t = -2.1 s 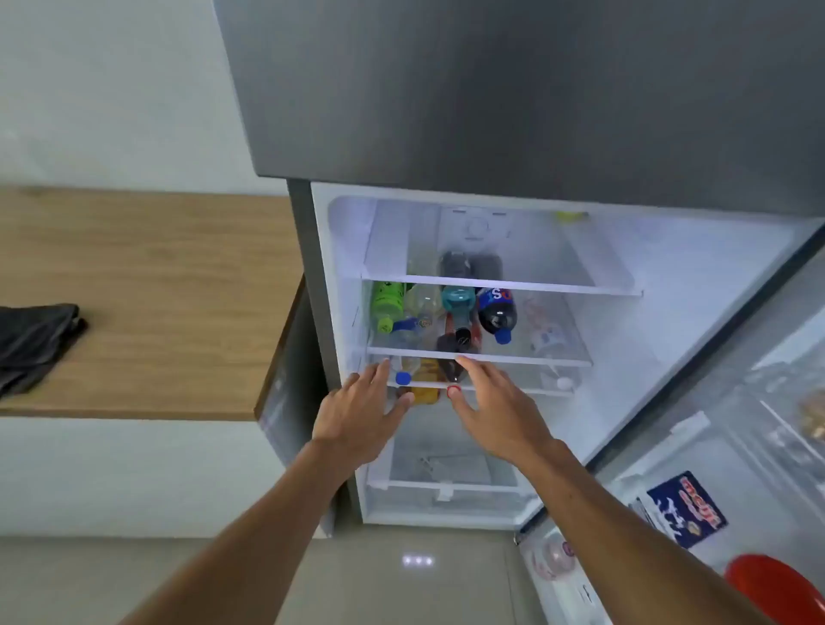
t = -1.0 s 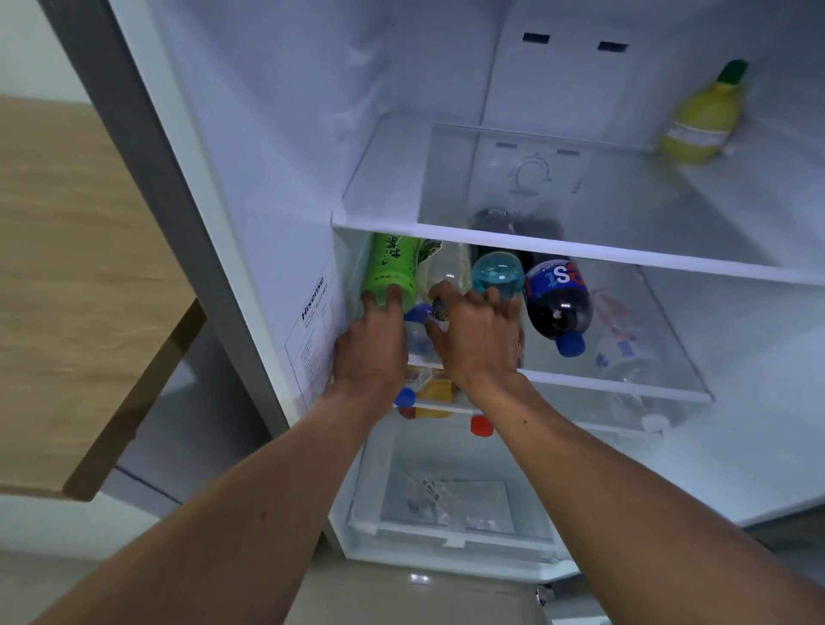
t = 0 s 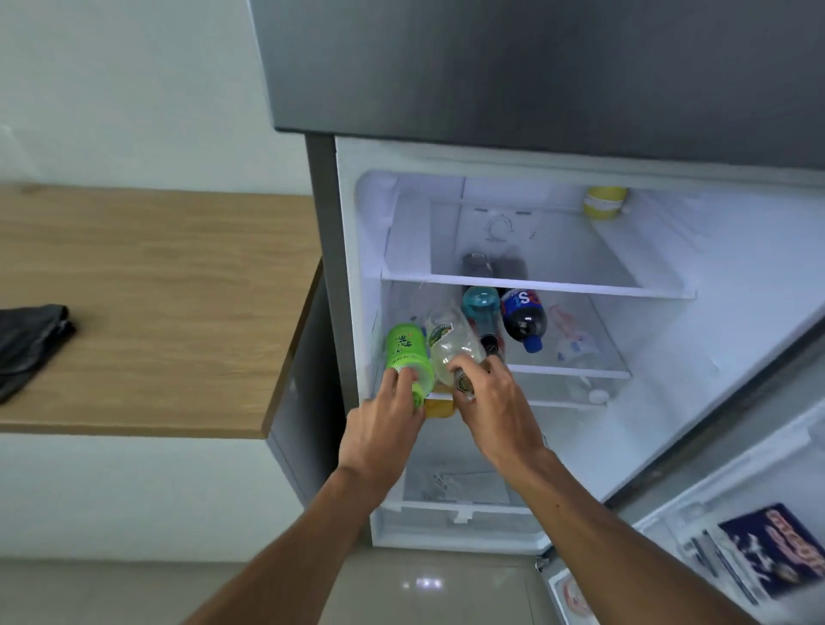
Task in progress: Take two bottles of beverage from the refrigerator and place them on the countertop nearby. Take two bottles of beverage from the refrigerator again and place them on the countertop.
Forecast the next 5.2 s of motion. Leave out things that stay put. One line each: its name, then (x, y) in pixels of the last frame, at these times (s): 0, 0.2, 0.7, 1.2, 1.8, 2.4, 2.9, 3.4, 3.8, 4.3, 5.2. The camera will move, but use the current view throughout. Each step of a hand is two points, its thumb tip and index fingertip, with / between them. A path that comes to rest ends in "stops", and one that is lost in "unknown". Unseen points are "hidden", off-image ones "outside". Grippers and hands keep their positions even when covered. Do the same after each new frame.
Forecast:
green tea bottle: (407, 356) (420, 378) (329, 531) (97, 446) (58, 282) (138, 235) (165, 237) stops
clear bottle of pale yellow drink with grey cap: (452, 345) (461, 343) (469, 532) (273, 411) (165, 271) (207, 231) (215, 233) (210, 232) (217, 231) stops
left hand: (421, 404)/(410, 379) (426, 382)/(411, 364) (344, 471)/(334, 447) (86, 335)/(83, 314) (32, 219)/(44, 201) (99, 165)/(106, 159) (120, 166)/(130, 157) (90, 158)/(98, 136) (51, 182)/(68, 161) (94, 312)/(116, 294) (461, 387)/(453, 374)
right hand: (453, 394)/(450, 369) (462, 353)/(466, 334) (458, 444)/(483, 447) (214, 286)/(281, 291) (115, 179)/(157, 184) (167, 148)/(191, 146) (168, 149)/(190, 148) (159, 138)/(186, 123) (101, 157)/(121, 144) (216, 334)/(229, 301) (562, 393)/(560, 376)

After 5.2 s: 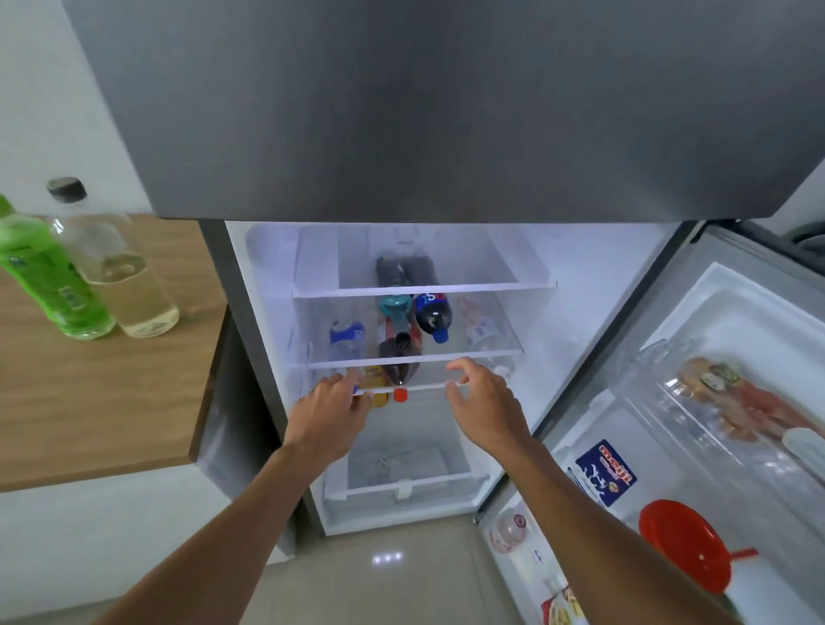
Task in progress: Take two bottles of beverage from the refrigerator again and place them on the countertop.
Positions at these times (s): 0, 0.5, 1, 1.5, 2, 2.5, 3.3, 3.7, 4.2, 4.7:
teal drink bottle with black label and cap: (393, 298) (393, 298) (397, 300) (397, 321) (394, 338) (367, 438) (71, 601) outside outside outside
cola bottle with blue label and cap: (431, 305) (431, 305) (433, 304) (434, 324) (440, 338) (431, 433) (136, 549) (49, 385) (55, 334) (56, 312)
left hand: (370, 388)/(365, 377) (402, 353)/(396, 342) (415, 343)/(404, 331) (408, 375)/(402, 359) (401, 391)/(394, 373) (363, 414)/(356, 391) outside outside outside outside
right hand: (451, 381)/(450, 367) (438, 349)/(445, 333) (430, 343)/(436, 330) (428, 365)/(434, 353) (440, 382)/(444, 367) (432, 397)/(435, 387) (88, 462)/(106, 447) outside outside/(13, 242) outside/(0, 217)

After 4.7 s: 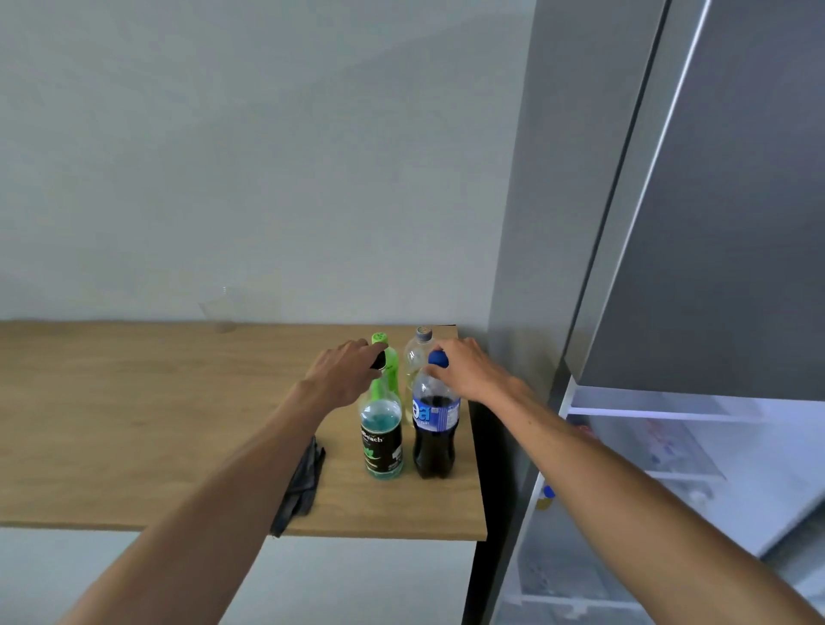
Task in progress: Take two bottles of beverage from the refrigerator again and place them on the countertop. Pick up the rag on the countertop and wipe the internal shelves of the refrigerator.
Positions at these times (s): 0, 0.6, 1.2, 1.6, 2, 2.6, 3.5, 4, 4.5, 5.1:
dark grey rag: (300, 485) (300, 485) (300, 485) (300, 485) (278, 482) (268, 479) (489, 562) (692, 550) (693, 513) (666, 465)
left hand: (379, 368)/(385, 339) (376, 376)/(366, 334) (267, 465)/(261, 461) (249, 445)/(248, 442) (257, 441)/(251, 438) (241, 436)/(246, 428) (456, 514)/(456, 498) (676, 512)/(670, 498) (674, 487)/(676, 479) (656, 436)/(654, 431)
right hand: (425, 366)/(431, 362) (432, 357)/(435, 339) (317, 459)/(309, 444) (290, 447)/(296, 429) (293, 445)/(301, 436) (291, 447)/(299, 442) (533, 524)/(527, 515) (747, 533)/(741, 522) (744, 505)/(732, 493) (699, 447)/(699, 441)

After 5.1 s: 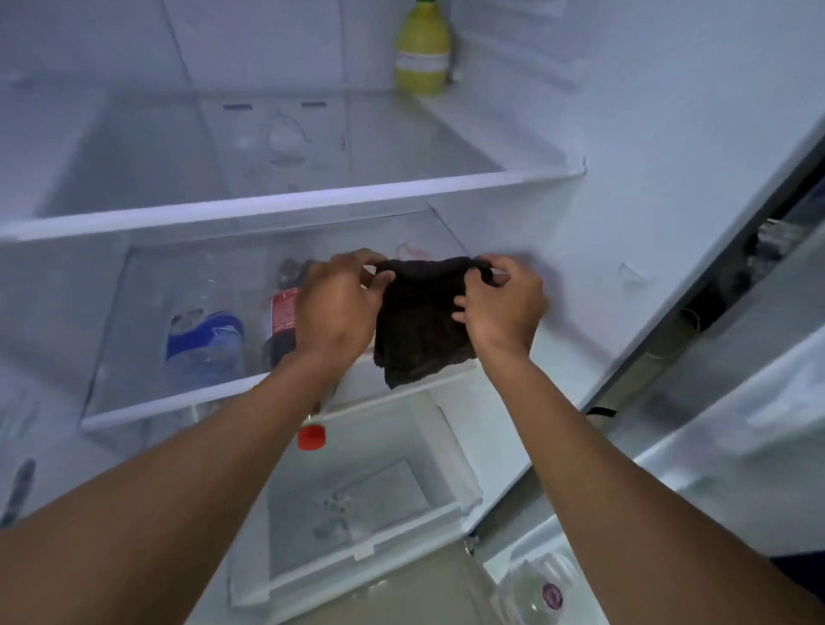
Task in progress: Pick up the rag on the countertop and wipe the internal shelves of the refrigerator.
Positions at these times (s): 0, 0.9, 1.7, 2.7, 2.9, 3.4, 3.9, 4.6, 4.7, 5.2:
dark grey rag: (423, 318) (437, 269) (388, 275) (329, 240) (319, 264) (412, 273) (396, 232) (350, 296) (393, 288) (418, 248)
left hand: (389, 266)/(390, 258) (275, 295)/(247, 265) (261, 294)/(233, 265) (259, 289)/(233, 264) (256, 290)/(227, 264) (256, 294)/(233, 264) (260, 289)/(238, 263) (245, 290)/(226, 267) (249, 300)/(229, 278) (180, 356)/(148, 342)
right hand: (469, 268)/(468, 257) (390, 260)/(394, 232) (349, 287)/(340, 262) (303, 243)/(289, 225) (300, 275)/(282, 255) (389, 275)/(385, 250) (369, 226)/(365, 209) (331, 306)/(313, 282) (372, 296)/(358, 271) (396, 249)/(393, 227)

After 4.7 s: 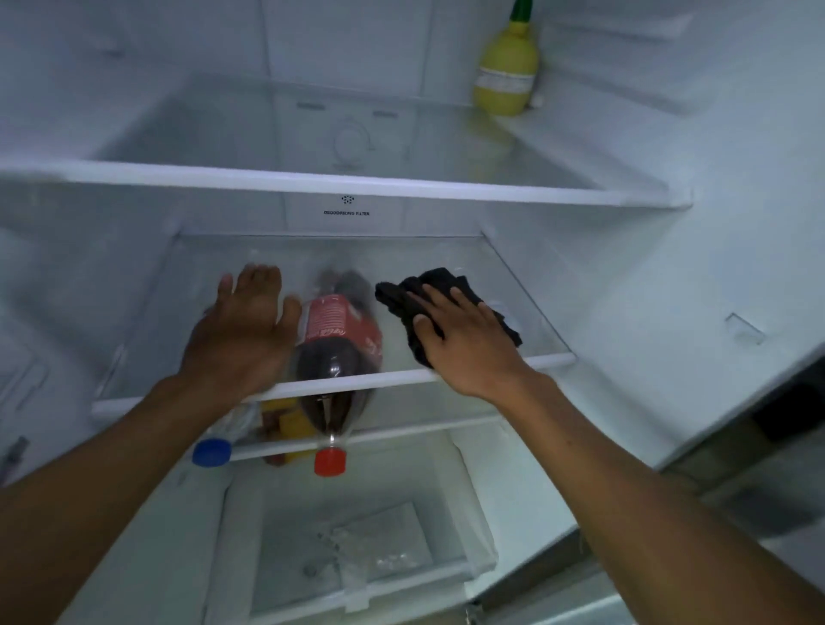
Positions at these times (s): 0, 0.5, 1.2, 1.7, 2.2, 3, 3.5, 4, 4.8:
dark grey rag: (442, 309) (469, 273) (353, 333) (385, 268) (282, 312) (217, 276) (317, 349) (454, 290) (451, 290)
left hand: (291, 298)/(273, 273) (209, 345)/(178, 326) (190, 350)/(175, 329) (204, 354)/(182, 319) (199, 352)/(174, 310) (192, 379)/(145, 312) (188, 375)/(152, 315) (255, 330)/(238, 288) (275, 313)/(264, 290)
right hand: (420, 314)/(407, 285) (448, 269)/(446, 247) (347, 334)/(330, 305) (352, 251)/(360, 232) (247, 310)/(231, 282) (172, 266)/(171, 239) (298, 334)/(274, 303) (424, 269)/(428, 249) (445, 270)/(446, 254)

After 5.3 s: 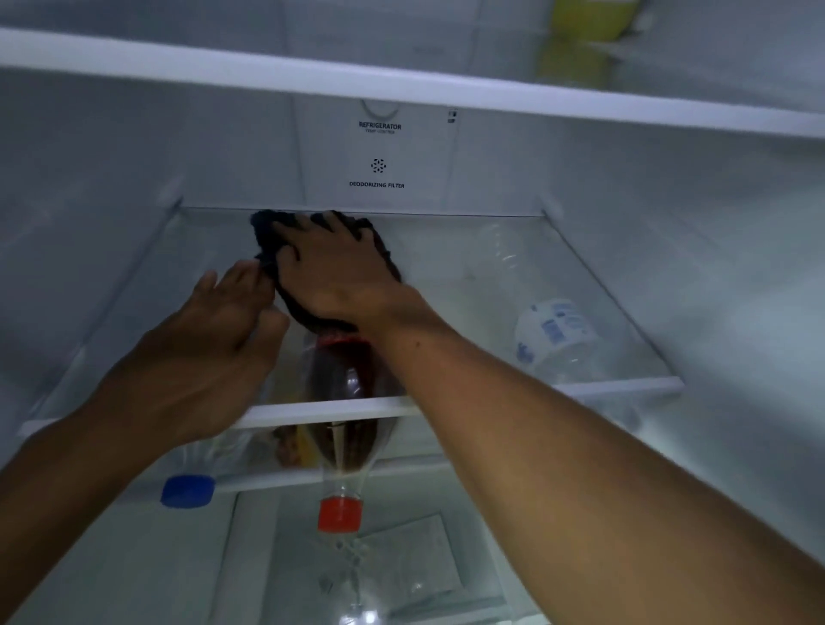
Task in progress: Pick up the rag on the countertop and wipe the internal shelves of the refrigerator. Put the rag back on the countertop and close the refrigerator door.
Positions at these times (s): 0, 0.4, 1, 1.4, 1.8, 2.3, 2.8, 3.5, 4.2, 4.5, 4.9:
dark grey rag: (320, 262) (502, 254) (410, 277) (365, 306) (538, 307) (341, 347) (353, 358) (336, 501) hidden hidden hidden
left hand: (271, 318)/(281, 262) (272, 322)/(267, 299) (235, 323)/(229, 311) (194, 354)/(191, 350) (216, 344)/(202, 339) (191, 332)/(208, 321) (304, 271)/(299, 260) (240, 435)/(265, 412) unknown
right hand: (282, 253)/(275, 226) (498, 237)/(488, 221) (377, 263)/(375, 242) (357, 290)/(331, 262) (536, 288)/(515, 261) (308, 329)/(310, 291) (397, 277)/(384, 273) (412, 402)/(420, 400) unknown

